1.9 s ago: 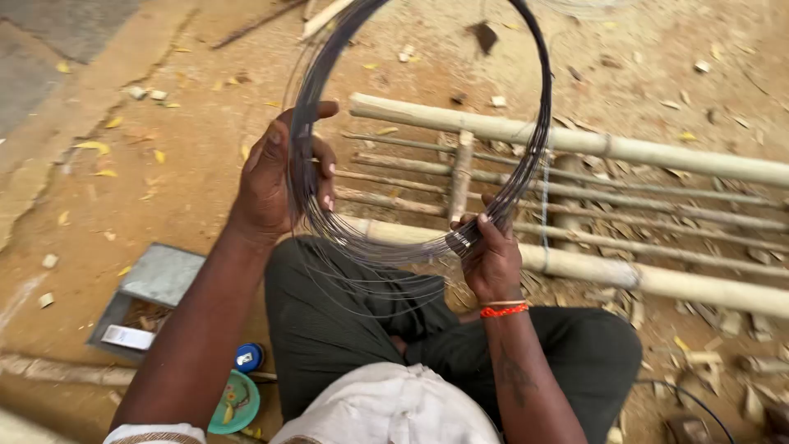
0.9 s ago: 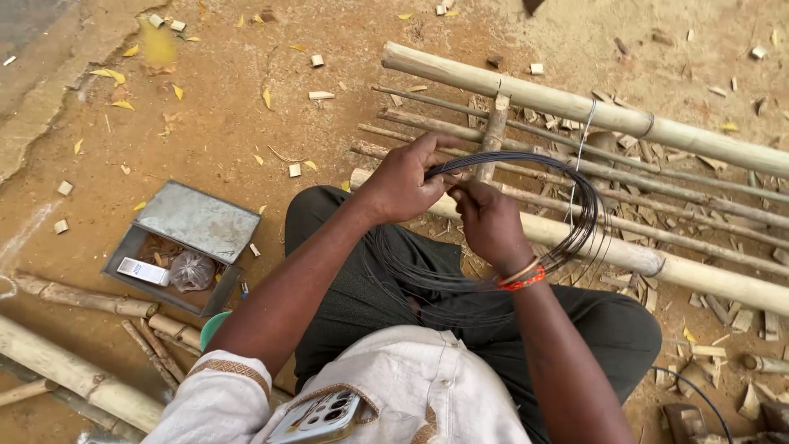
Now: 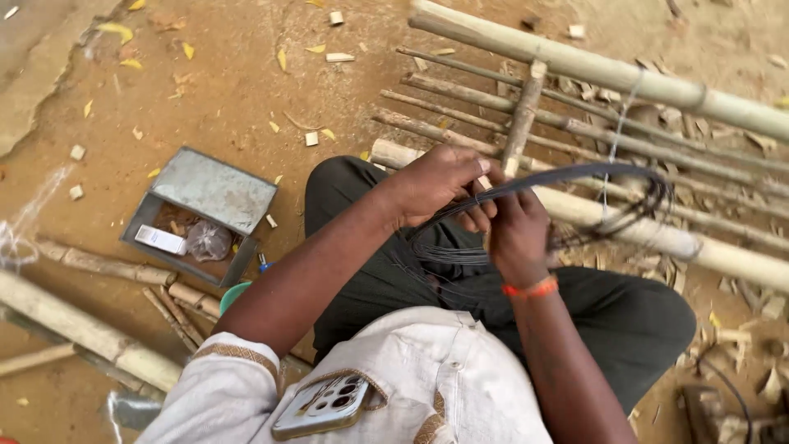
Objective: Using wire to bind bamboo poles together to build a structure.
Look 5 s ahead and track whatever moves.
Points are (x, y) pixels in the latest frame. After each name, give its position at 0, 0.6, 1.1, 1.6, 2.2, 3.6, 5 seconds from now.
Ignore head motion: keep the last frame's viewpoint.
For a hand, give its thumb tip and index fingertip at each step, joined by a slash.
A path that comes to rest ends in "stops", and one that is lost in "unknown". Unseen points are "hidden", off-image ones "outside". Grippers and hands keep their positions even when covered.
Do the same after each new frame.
coil of dark wire: (530, 224) (538, 202) (513, 203) (526, 191) (515, 214) (525, 232) (495, 237)
left hand: (484, 168)/(499, 176) (455, 165)/(473, 149) (467, 156)/(477, 174) (472, 144)/(486, 140) (384, 86)/(324, 24) (554, 160)/(532, 152) (567, 195)/(540, 173)
right hand: (501, 181)/(486, 166) (467, 130)/(470, 125) (475, 129)/(458, 148) (480, 139)/(495, 107) (412, 195)/(432, 183) (585, 194)/(581, 175) (572, 209)/(577, 206)

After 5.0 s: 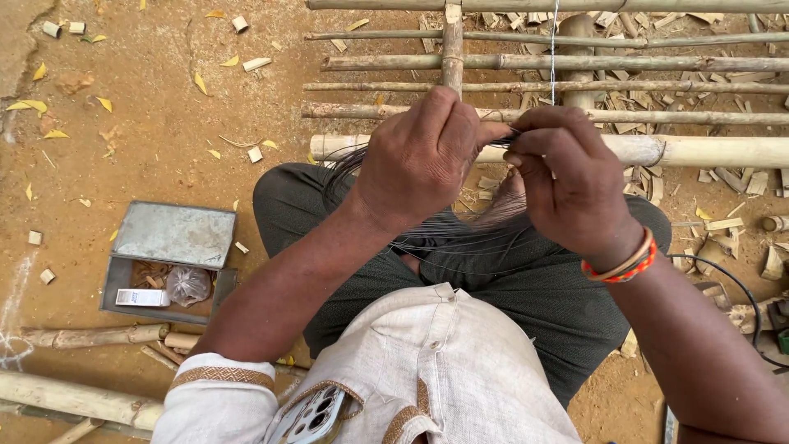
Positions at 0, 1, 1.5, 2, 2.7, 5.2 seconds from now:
coil of dark wire: (444, 203) (469, 210) (478, 227) (484, 211) (453, 200) (536, 191)
left hand: (505, 136)/(468, 121) (499, 125)/(475, 124) (515, 148)/(502, 139) (508, 206)/(502, 159) (486, 150)/(489, 134) unknown
right hand: (517, 147)/(521, 144) (520, 161)/(507, 156) (511, 181)/(492, 170) (508, 149)/(512, 160) (527, 194)/(527, 112) (582, 223)/(558, 249)

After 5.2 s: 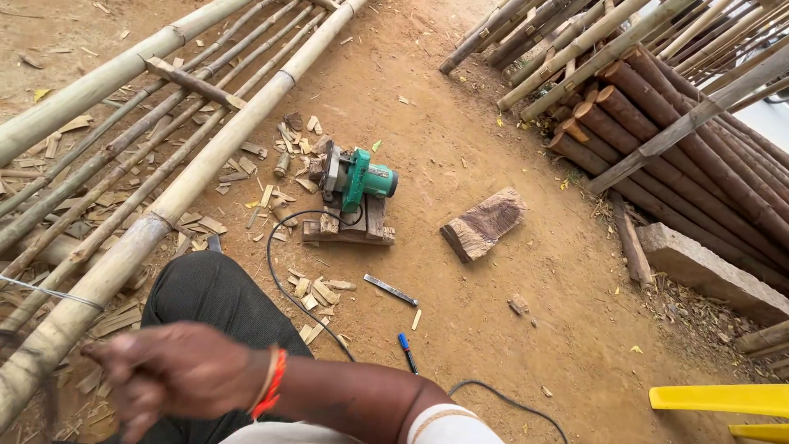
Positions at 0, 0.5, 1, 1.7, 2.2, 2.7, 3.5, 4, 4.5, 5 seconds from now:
coil of dark wire: (43, 395) outside outside (146, 410) (122, 270) (146, 54) (189, 143) (176, 147) (218, 127) hidden
thin strand of binding wire: hidden hidden hidden outside hidden hidden outside outside outside (15, 397)
right hand: (132, 348)/(139, 386) (381, 134)/(385, 144) (178, 273)/(171, 294) outside (33, 223)/outside (293, 120)/(277, 120) (224, 192)/(277, 151) (238, 139)/(229, 131) (63, 151)/(26, 131) (86, 357)/(80, 361)

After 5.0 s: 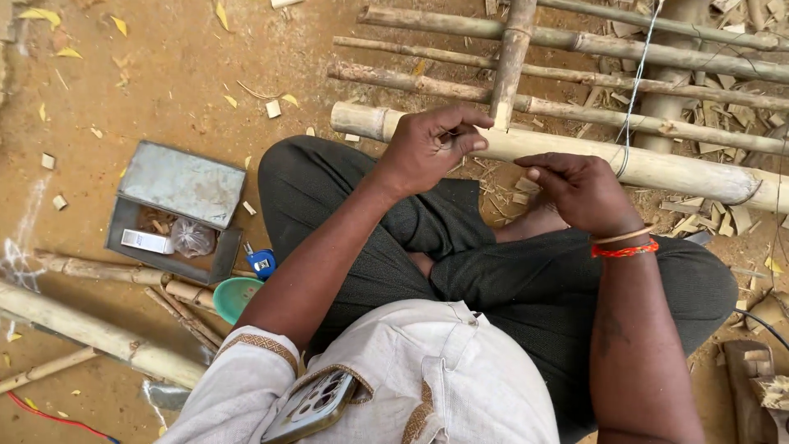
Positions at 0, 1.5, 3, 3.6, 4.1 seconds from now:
thin strand of binding wire: (493, 150) (512, 128) (516, 148) (519, 144) (493, 131)
left hand: (484, 145)/(488, 124) (459, 105)/(450, 119) (464, 102)/(457, 114) (469, 101)/(462, 114) (462, 109)/(458, 121)
right hand: (529, 177)/(520, 168) (559, 147)/(545, 141) (545, 141)/(552, 158) (552, 143)/(571, 150) (508, 140)/(522, 144)

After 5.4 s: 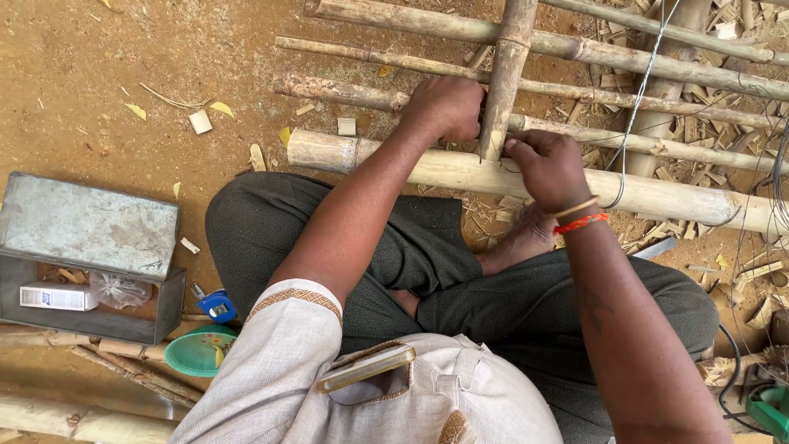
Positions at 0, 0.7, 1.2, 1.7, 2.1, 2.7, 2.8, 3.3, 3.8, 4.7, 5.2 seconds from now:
thin strand of binding wire: (496, 130) (498, 120) (507, 116) (507, 122) (500, 131) (533, 138) (525, 124) (525, 97) (503, 116) (510, 129) (506, 132)
left hand: (458, 133)/(459, 124) (487, 106)/(479, 120) (475, 78)/(461, 59) (483, 102)/(489, 95) (469, 72)/(471, 81) (510, 84)/(522, 86) (514, 87)/(524, 91) (521, 75)/(531, 72) (499, 64)/(509, 69) (494, 157)/(496, 157) (504, 155)/(492, 171)
right hand: (511, 144)/(511, 142) (511, 152)/(508, 152) (592, 128)/(608, 132) (597, 124)/(611, 116) (607, 163)/(590, 163) (620, 104)/(609, 111) (586, 80)/(586, 71) (557, 74)/(564, 44) (529, 100)/(527, 113) (513, 115)/(507, 132) (506, 118)/(500, 137)

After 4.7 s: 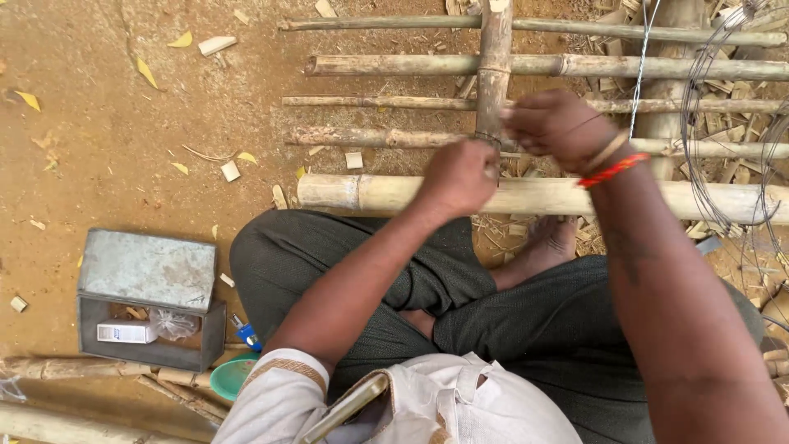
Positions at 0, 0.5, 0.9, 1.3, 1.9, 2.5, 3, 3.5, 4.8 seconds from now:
thin strand of binding wire: (496, 142) (493, 145) (489, 145) (505, 143) (492, 154) (490, 134) (496, 131) (487, 141) (609, 113)
left hand: (484, 171)/(488, 170) (496, 168)/(485, 185) (486, 140)/(475, 159) (507, 125)/(480, 166) (480, 153)/(496, 144) (487, 142)/(482, 135) (487, 139)/(483, 131) (482, 143)/(471, 139) (551, 90)/(562, 90)
right hand: (495, 129)/(494, 145) (491, 132)/(488, 151) (499, 160)/(501, 175) (515, 150)/(500, 166) (506, 149)/(499, 181) (508, 142)/(512, 142) (499, 144)/(506, 147) (516, 113)/(520, 127) (644, 135)/(694, 109)

